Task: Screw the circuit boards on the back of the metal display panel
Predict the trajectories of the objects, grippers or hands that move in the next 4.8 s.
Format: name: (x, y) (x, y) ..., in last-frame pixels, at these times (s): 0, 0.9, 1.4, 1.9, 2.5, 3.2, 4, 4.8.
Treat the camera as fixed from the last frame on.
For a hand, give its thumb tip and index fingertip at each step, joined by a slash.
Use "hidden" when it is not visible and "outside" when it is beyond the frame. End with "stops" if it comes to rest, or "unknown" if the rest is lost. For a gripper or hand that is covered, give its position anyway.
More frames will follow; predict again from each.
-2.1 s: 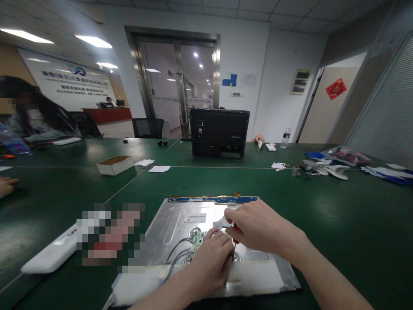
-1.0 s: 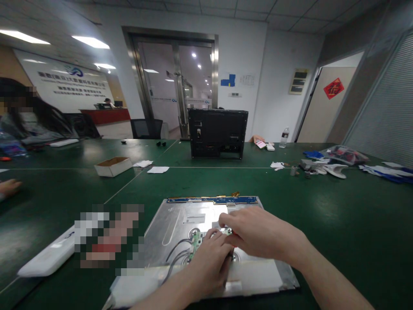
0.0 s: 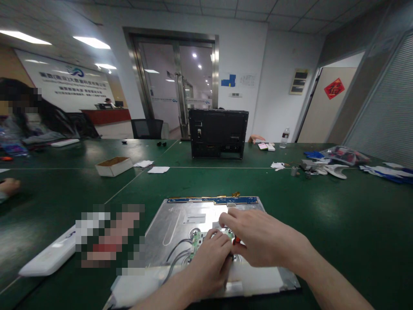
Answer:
orange-handled screwdriver: (237, 240) (236, 237) (237, 233) (234, 238) (235, 238) (239, 230) stops
right hand: (236, 245)/(227, 233) (228, 238)/(228, 228) (236, 236)/(229, 229) (229, 232)/(234, 229) (236, 232)/(230, 223) (237, 231)/(230, 221) (238, 232)/(232, 224) (234, 239)/(231, 231)

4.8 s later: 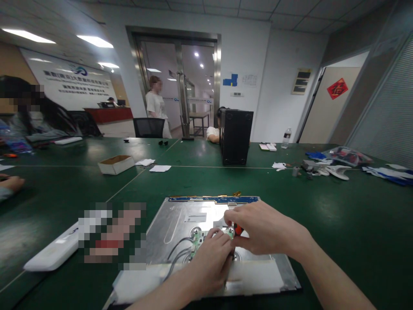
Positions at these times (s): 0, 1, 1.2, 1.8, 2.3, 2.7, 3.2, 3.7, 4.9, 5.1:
right hand: (235, 238)/(232, 230) (235, 231)/(228, 224) (236, 237)/(231, 229) (238, 234)/(230, 221) (237, 232)/(231, 222) (238, 233)/(230, 223) (237, 236)/(231, 223) (233, 236)/(232, 224) (237, 229)/(232, 220) (233, 230)/(235, 221)

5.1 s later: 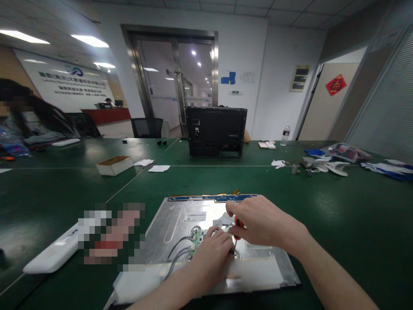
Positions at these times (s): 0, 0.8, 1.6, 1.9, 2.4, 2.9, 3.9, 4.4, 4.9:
orange-handled screwdriver: (239, 225) (242, 222) (261, 227) (264, 255) (263, 260) (291, 245) (323, 223) (326, 207) (314, 214)
metal display panel: (208, 241) (208, 241) (208, 242) (211, 241) (213, 242) (253, 243) (302, 233) (318, 229) (324, 225)
left hand: (229, 255)/(233, 257) (227, 256)/(233, 257) (169, 265)/(174, 247) (143, 288)/(149, 257) (150, 277)/(156, 253) unknown
right hand: (233, 228)/(234, 219) (237, 226)/(234, 214) (263, 228)/(259, 231) (256, 252)/(253, 240) (254, 258)/(255, 245) (283, 238)/(284, 243) (318, 221)/(317, 225) (317, 205)/(319, 211) (308, 216)/(311, 220)

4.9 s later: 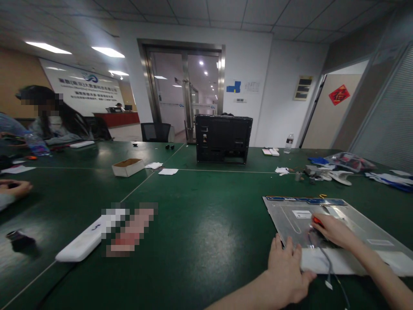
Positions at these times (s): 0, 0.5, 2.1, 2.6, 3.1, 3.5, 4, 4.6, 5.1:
orange-handled screwdriver: (318, 221) (347, 236) (339, 227) (334, 229) (329, 232) (272, 252) (193, 303) (291, 259) (276, 274)
metal display panel: (327, 231) (336, 227) (369, 223) (371, 226) (373, 228) (329, 236) (262, 250) (239, 252) (224, 250)
left hand: (319, 276)/(299, 246) (327, 267)/(307, 241) (318, 298)/(310, 284) (285, 306)/(278, 307) outside/(269, 300) (253, 281)/(257, 264) (221, 242)/(220, 231) (198, 252)/(194, 232) (182, 237)/(183, 223)
right hand: (311, 222)/(314, 227) (336, 238)/(336, 238) (338, 231)/(341, 238) unknown

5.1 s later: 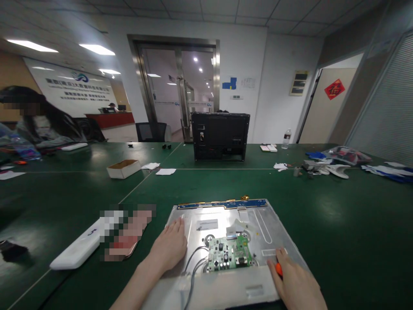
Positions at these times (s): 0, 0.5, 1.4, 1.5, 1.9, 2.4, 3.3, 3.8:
orange-handled screwdriver: (279, 270) (269, 270) (252, 230) (249, 224) (245, 222) (211, 215) (248, 254) (256, 242)
green circuit board: (229, 253) (229, 253) (229, 253) (229, 253) (229, 253) (229, 253) (221, 252) (221, 252)
left hand: (184, 237)/(184, 223) (177, 238)/(178, 222) (195, 228)/(198, 225) (193, 232)/(197, 226) (193, 237)/(197, 234) (203, 225)/(205, 226) (194, 223)/(194, 223) (197, 225)/(198, 226)
right hand: (273, 263)/(274, 252) (265, 263)/(266, 251) (252, 232)/(246, 232) (250, 227)/(242, 225) (243, 224)/(241, 227) (209, 224)/(207, 220) (246, 253)/(229, 237) (247, 254)/(232, 247)

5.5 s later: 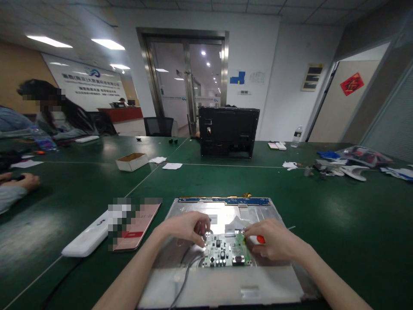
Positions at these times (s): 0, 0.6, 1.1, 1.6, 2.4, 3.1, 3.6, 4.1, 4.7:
orange-handled screwdriver: (256, 245) (254, 243) (254, 243) (285, 215) (270, 223) (247, 200) stops
green circuit board: (226, 251) (226, 250) (226, 250) (228, 250) (234, 245) stops
left hand: (203, 249)/(208, 234) (205, 261)/(211, 237) (204, 260)/(212, 237) (211, 242)/(211, 232) (213, 201)/(207, 214) (217, 202)/(213, 213) (213, 216)/(214, 213) (212, 218)/(213, 219) (217, 228)/(220, 229)

